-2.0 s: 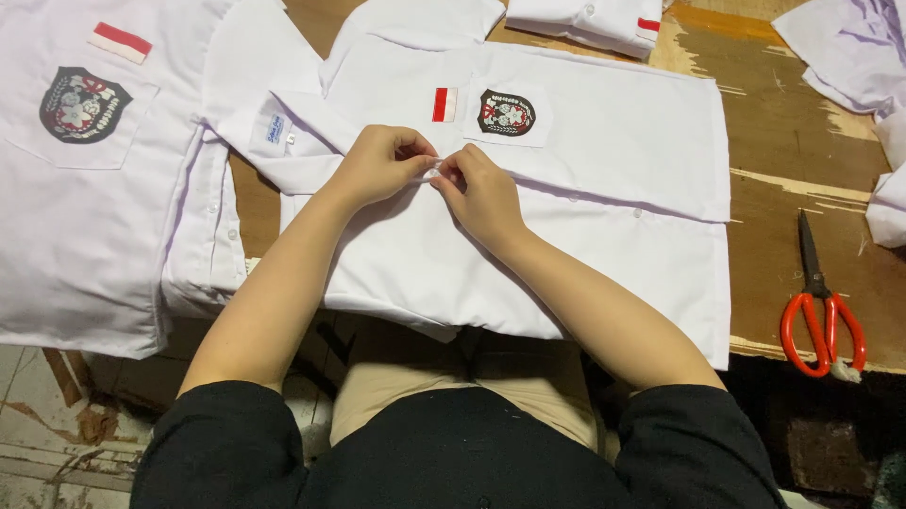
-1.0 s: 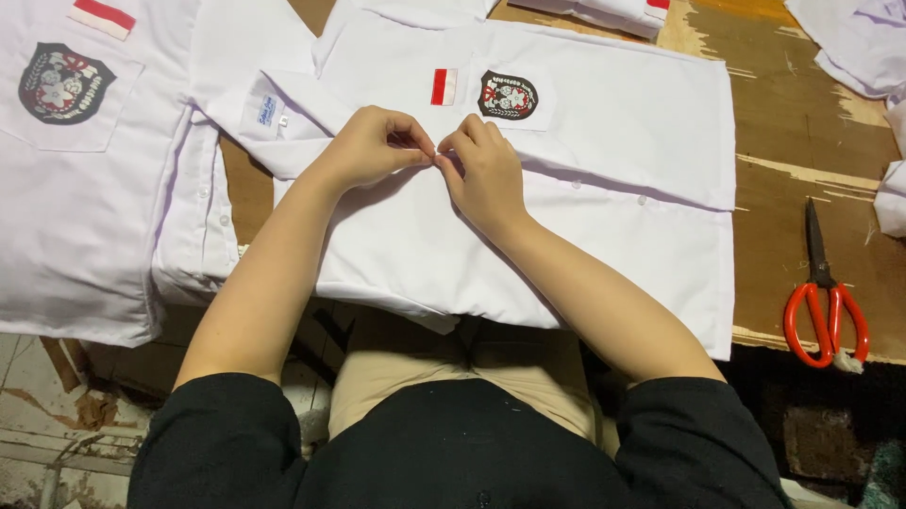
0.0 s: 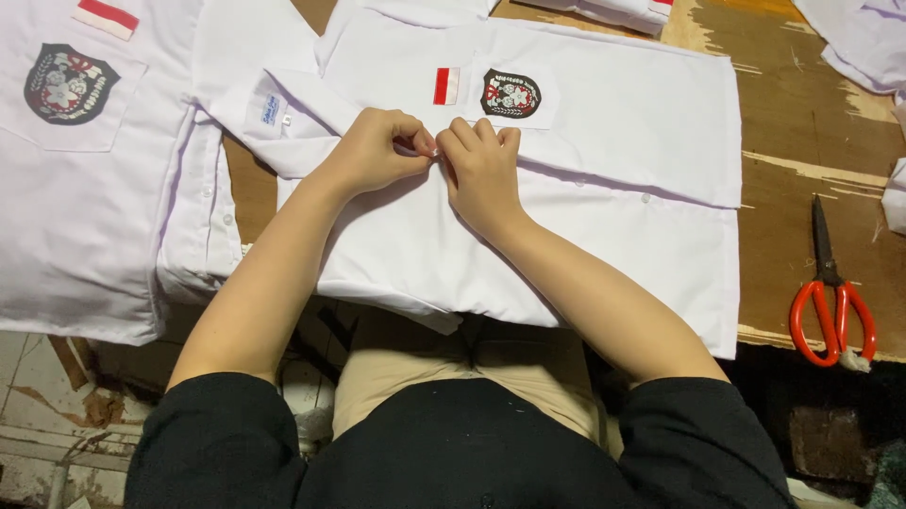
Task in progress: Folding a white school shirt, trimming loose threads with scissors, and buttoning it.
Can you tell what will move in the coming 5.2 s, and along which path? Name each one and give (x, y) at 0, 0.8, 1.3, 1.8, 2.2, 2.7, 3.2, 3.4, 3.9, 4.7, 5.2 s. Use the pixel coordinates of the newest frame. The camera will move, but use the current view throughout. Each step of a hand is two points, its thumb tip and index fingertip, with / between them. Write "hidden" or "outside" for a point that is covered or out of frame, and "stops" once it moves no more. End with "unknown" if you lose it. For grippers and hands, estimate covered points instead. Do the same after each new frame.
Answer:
left hand: (427, 167)/(429, 159) (404, 126)/(409, 101) (496, 168)/(502, 162) (499, 155)/(504, 155) (501, 159)/(509, 155) (495, 177)/(497, 164) (498, 179)/(499, 170) (493, 177)/(495, 171) (500, 168)/(509, 155) (503, 161)/(509, 160) (503, 167)/(506, 163)
right hand: (443, 150)/(441, 155) (505, 180)/(504, 177) (527, 176)/(529, 172) (507, 173)/(513, 168) (506, 170)/(517, 170) (508, 169)/(517, 173) (513, 175)/(519, 174) (512, 174)/(516, 174) (509, 172)/(516, 175) (513, 163)/(520, 171) (514, 159)/(523, 147)

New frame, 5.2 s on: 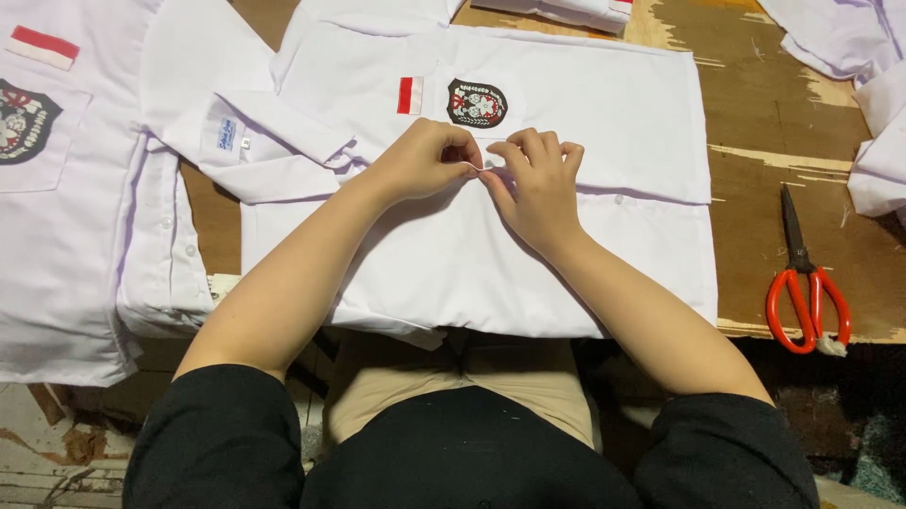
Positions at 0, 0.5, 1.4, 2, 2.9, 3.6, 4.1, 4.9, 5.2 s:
left hand: (474, 175)/(476, 170) (474, 175)/(475, 173) (475, 169)/(475, 165) (393, 83)/(392, 87) (275, 57)/(272, 57) (498, 207)/(493, 134) (492, 180)/(495, 133) (498, 179)/(517, 160) (500, 184)/(521, 160)
right hand: (484, 167)/(492, 154) (485, 171)/(490, 175) (489, 166)/(491, 169) (604, 118)/(608, 121) (712, 131)/(714, 152) (695, 141)/(722, 183) (726, 149)/(742, 181) (711, 202)/(715, 203) (712, 178)/(726, 183)

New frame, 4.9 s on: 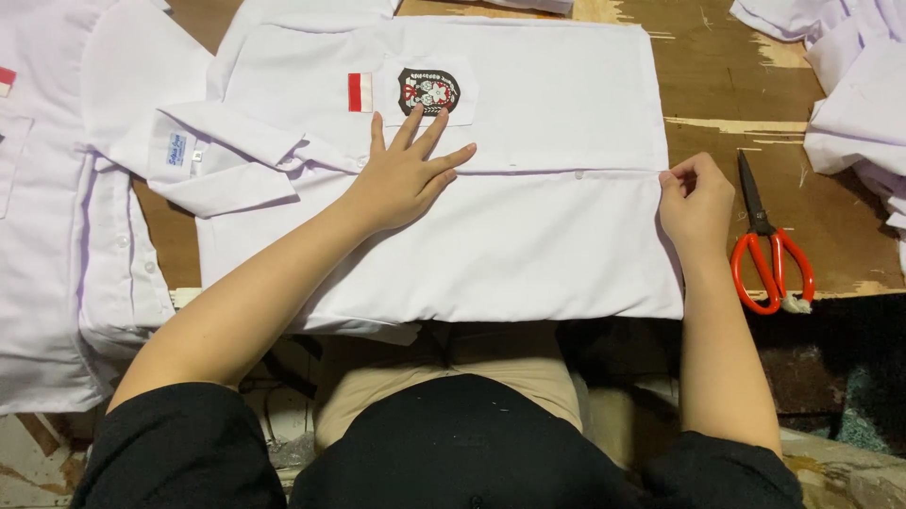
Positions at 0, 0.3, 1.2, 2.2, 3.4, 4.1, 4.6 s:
left hand: (453, 172)/(472, 151) (458, 177)/(477, 151) (511, 157)/(509, 158) (511, 170)/(513, 167) (504, 177)/(507, 175) (505, 171)/(504, 170) (506, 180)/(505, 175)
right hand: (669, 177)/(673, 178) (662, 153)/(675, 157) (513, 177)/(515, 168) (517, 168)/(531, 170) (519, 166)/(518, 170) (519, 171)/(519, 175) (549, 167)/(541, 168)

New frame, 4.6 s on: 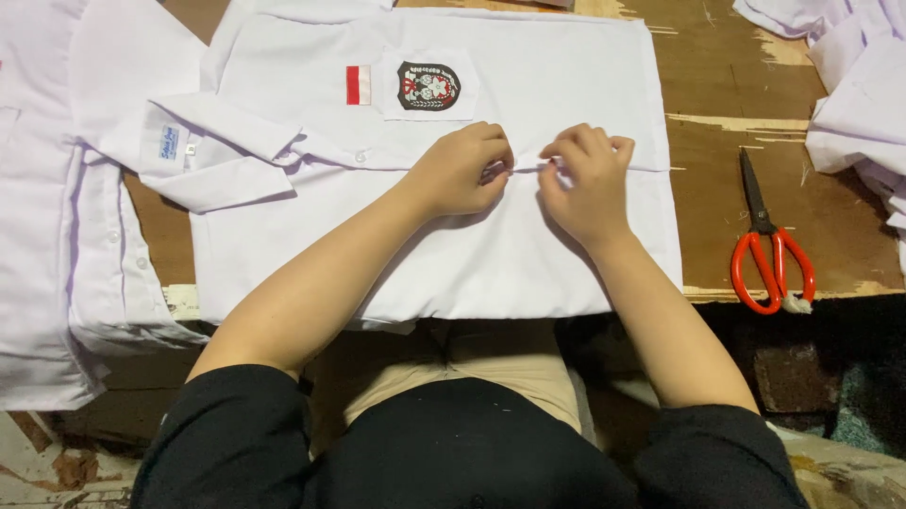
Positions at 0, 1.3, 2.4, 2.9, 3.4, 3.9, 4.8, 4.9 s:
left hand: (507, 176)/(506, 170) (569, 165)/(571, 160) (572, 171)/(573, 169) (573, 168)/(573, 172) (574, 156)/(579, 157) (578, 157)/(581, 158) (574, 171)/(579, 162) (572, 170)/(575, 165)
right hand: (551, 162)/(543, 163) (580, 172)/(585, 164) (595, 170)/(591, 168) (580, 177)/(587, 169) (578, 174)/(588, 173) (579, 167)/(587, 169) stops

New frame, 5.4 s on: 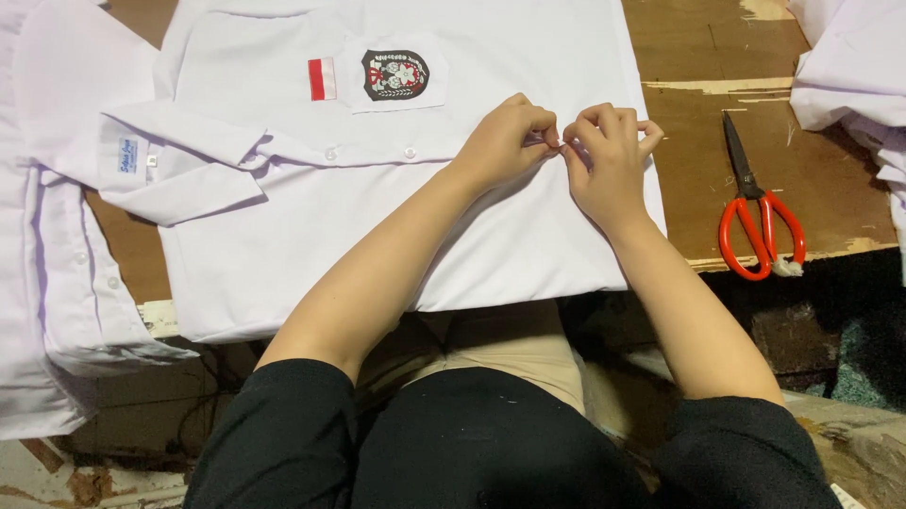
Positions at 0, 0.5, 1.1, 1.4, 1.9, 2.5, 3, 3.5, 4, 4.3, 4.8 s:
white school shirt with badge and flag patch: (409, 157) (409, 158) (410, 155) (406, 158) (401, 163) (402, 163) (401, 165) (399, 174) (383, 107) (418, 172) (413, 141)
left hand: (549, 153)/(549, 154) (557, 145)/(553, 139) (276, 251)/(255, 210) (210, 274)/(174, 241) (192, 308)/(141, 294) (215, 331)/(230, 324) (202, 333)/(221, 313) (132, 309)/(159, 274) (24, 154)/(48, 177) (154, 38)/(158, 44) (239, 145)/(224, 111)
right hand: (567, 143)/(567, 146) (575, 151)/(568, 150) (568, 170)/(545, 154) (575, 187)/(585, 137) (662, 250)/(672, 251) (669, 260)/(672, 271) (661, 264)/(688, 259) (701, 230)/(733, 165) outside outside (591, 114)/(617, 63)

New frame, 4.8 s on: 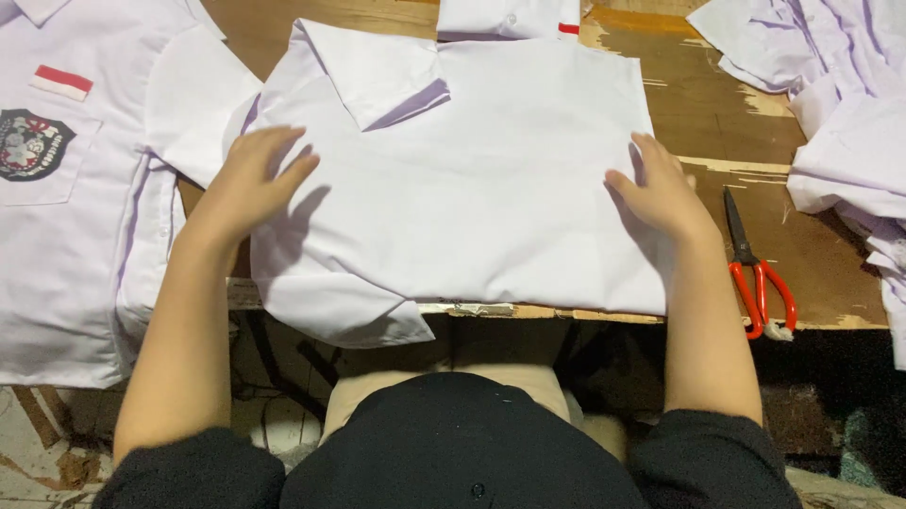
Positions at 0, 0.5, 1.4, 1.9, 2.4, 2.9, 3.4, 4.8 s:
white school shirt with badge and flag patch: (453, 177) (448, 179) (447, 185) (450, 197) stops
left hand: (313, 160)/(304, 132) (278, 236)/(262, 251) (287, 308)/(246, 278) (274, 331)/(207, 292) (370, 282)/(355, 249) (306, 264)/(281, 240) (338, 264)/(321, 239) (316, 240)/(311, 243)
right hand: (609, 174)/(635, 136) (655, 273)/(680, 285) (679, 302)/(687, 322) (696, 303)/(712, 306) (490, 275)/(502, 240) (589, 272)/(600, 235) (561, 268)/(566, 240) (605, 250)/(608, 249)

